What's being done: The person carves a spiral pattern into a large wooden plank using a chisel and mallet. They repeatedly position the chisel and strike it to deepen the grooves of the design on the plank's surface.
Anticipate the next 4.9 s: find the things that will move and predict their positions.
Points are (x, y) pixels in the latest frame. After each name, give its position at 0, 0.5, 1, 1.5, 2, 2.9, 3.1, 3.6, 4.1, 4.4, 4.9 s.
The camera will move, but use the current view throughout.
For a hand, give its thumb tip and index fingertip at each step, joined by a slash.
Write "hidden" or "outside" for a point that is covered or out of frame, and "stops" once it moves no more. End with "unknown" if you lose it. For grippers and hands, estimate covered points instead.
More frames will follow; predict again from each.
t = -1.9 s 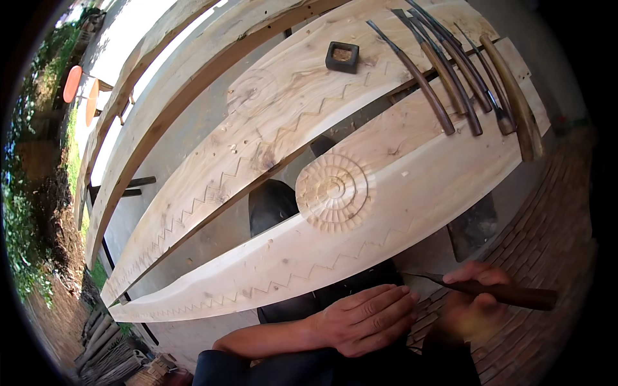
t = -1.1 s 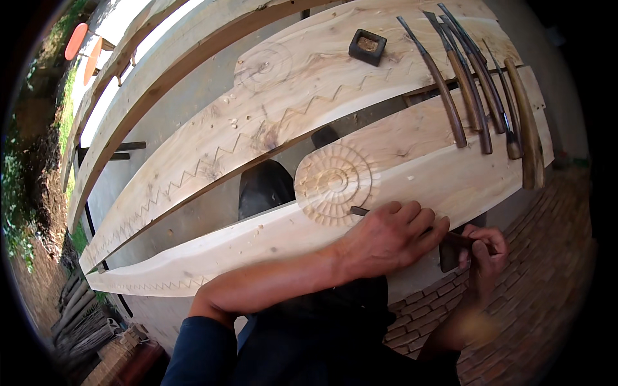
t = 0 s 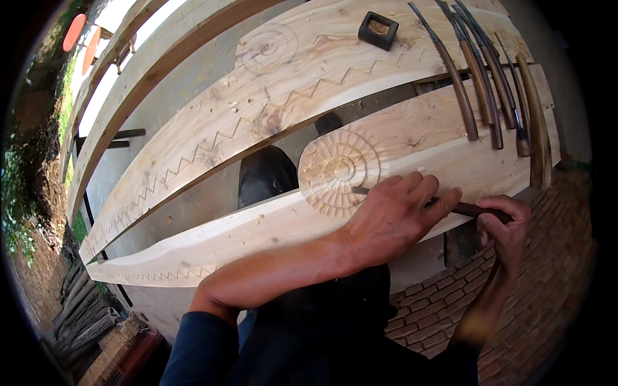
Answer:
flat flared chisel with dark wooden handle: (435, 204) (434, 200) (430, 200) (432, 200) (434, 212) (422, 207) (429, 216) (432, 220) (423, 217) (429, 251) (433, 252)
left hand: (426, 216)/(458, 188) (427, 210)/(455, 188) (424, 210)/(453, 190) (423, 212)/(449, 191) (437, 229)/(450, 207) (437, 222)/(439, 205) (439, 232)/(444, 213) (438, 241)/(442, 221) (431, 234)/(440, 213) (423, 260)/(445, 237) (422, 263)/(445, 239)
right hand: (480, 218)/(478, 204) (480, 211)/(478, 198) (476, 212)/(475, 199) (471, 209)/(469, 199) (477, 228)/(477, 216) (465, 221)/(464, 209) (473, 231)/(472, 219) (475, 242)/(475, 229) (468, 237)/(469, 222) (478, 260)/(474, 248) (455, 266)/(459, 249)

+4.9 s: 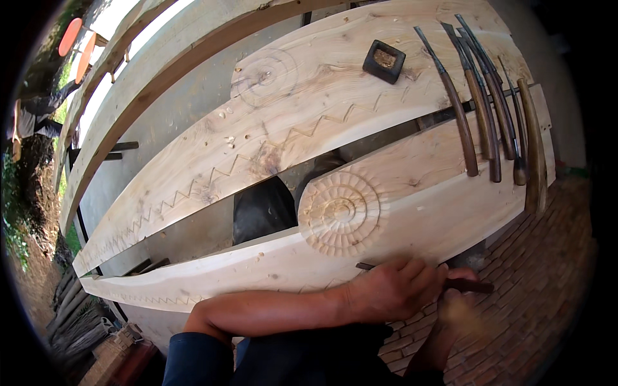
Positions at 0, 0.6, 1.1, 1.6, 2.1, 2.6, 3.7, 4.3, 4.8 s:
flat flared chisel with dark wooden handle: (428, 279) (439, 299) (458, 272) (418, 104) (407, 123) (404, 119) (407, 117) (399, 118) (397, 119)
left hand: (417, 291)/(439, 269) (385, 297)/(395, 284) (388, 293)/(389, 275) (330, 121)/(334, 116) (340, 140)/(346, 132) (368, 157)/(371, 139) (371, 150)/(377, 138) (367, 143)/(371, 135) (364, 145)/(369, 136)
right hand: (449, 291)/(453, 273) (480, 304)/(473, 288) (523, 251)/(504, 223) (469, 64)/(436, 54) (457, 81)/(429, 83) (458, 70)/(421, 80) (463, 67)/(424, 82) (447, 64)/(412, 79) (445, 64)/(411, 79)

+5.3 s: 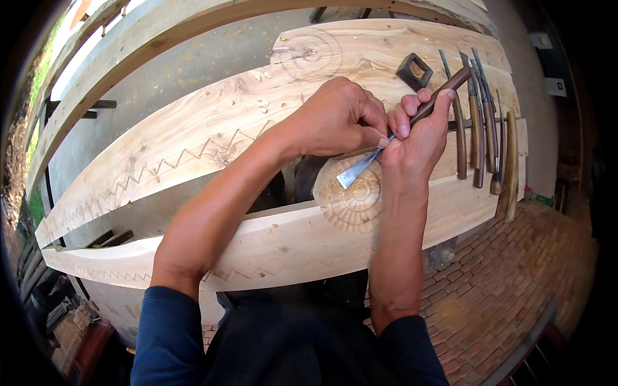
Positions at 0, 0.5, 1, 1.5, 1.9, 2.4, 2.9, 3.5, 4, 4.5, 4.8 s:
flat flared chisel with dark wooden handle: (406, 126) (417, 120) (411, 115) (409, 117) (403, 120) (447, 121) (391, 92) (368, 72) (358, 70) stops
left hand: (378, 143)/(382, 136) (386, 142)/(390, 128) (378, 145)/(380, 133) (377, 142)/(381, 134) (374, 148)/(379, 139) (331, 131)/(346, 119) (255, 225)/(245, 235) (278, 197)/(257, 208) (274, 192)/(256, 202) stops
right hand: (455, 90)/(424, 97) (468, 85)/(435, 90) (461, 78)/(427, 85) unknown

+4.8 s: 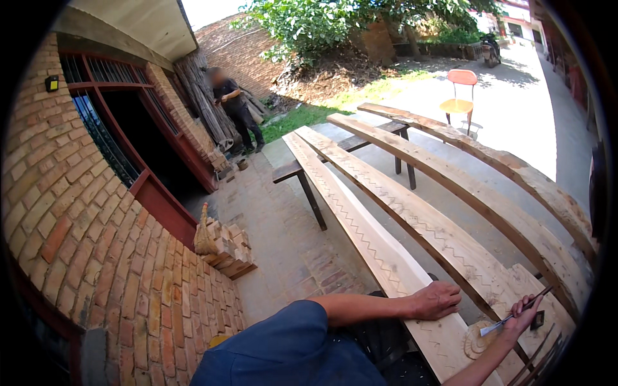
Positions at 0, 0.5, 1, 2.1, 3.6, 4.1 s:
flat flared chisel with dark wooden handle: (518, 312) (516, 312) (516, 312) (515, 315) (523, 326) (521, 319)
left hand: (456, 309)/(449, 302) (455, 309)/(449, 302) (455, 309)/(449, 303) (454, 310)/(449, 305) (498, 314)/(502, 311) (500, 326)/(505, 320)
right hand: (543, 295)/(533, 296) (542, 294)/(532, 297) (542, 294)/(532, 296) (542, 298)/(532, 300) (551, 313)/(540, 310) (547, 307)/(535, 306)

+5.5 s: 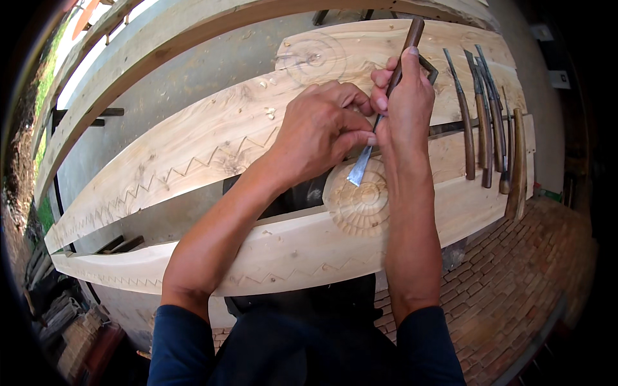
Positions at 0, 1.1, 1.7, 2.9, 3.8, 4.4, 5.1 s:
flat flared chisel with dark wooden handle: (386, 101) (386, 99) (376, 104) (376, 98) (371, 102) (376, 100) (369, 107)
left hand: (369, 143)/(369, 133) (365, 137)/(365, 126) (360, 146)/(365, 134) (361, 138)/(365, 128) (357, 142)/(362, 133) (359, 145)/(363, 134) (354, 151)/(359, 140)
right hand: (414, 49)/(390, 67) (413, 43)/(387, 60) (399, 47)/(374, 69) (399, 37)/(374, 58) (392, 42)/(368, 63) (400, 42)/(374, 62) (390, 47)/(366, 72)

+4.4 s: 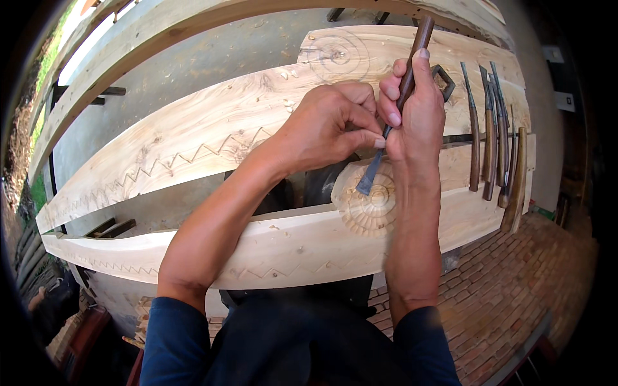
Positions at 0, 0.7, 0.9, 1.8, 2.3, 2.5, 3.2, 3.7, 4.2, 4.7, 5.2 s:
flat flared chisel with dark wooden handle: (397, 105) (390, 111) (403, 104) (393, 104) (390, 103) (391, 103) (391, 104) (437, 118) (494, 175) (498, 228) (316, 234)
left hand: (375, 147)/(379, 137) (370, 153)/(376, 142) (376, 145)/(380, 132) (374, 145)/(378, 134) (372, 144)/(375, 134) (372, 146)/(373, 134) (369, 147)/(375, 136) (363, 108)/(362, 105) (342, 82)/(339, 81) (337, 76)/(336, 77) (327, 292)/(332, 222)
right hand: (427, 52)/(399, 68) (417, 56)/(391, 76) (432, 47)/(405, 65) (418, 45)/(394, 65) (413, 46)/(389, 64) (414, 47)/(388, 65) (413, 50)/(387, 71) (487, 74)/(458, 82) (553, 140)/(538, 149) (540, 226)/(519, 211) (276, 246)/(286, 209)

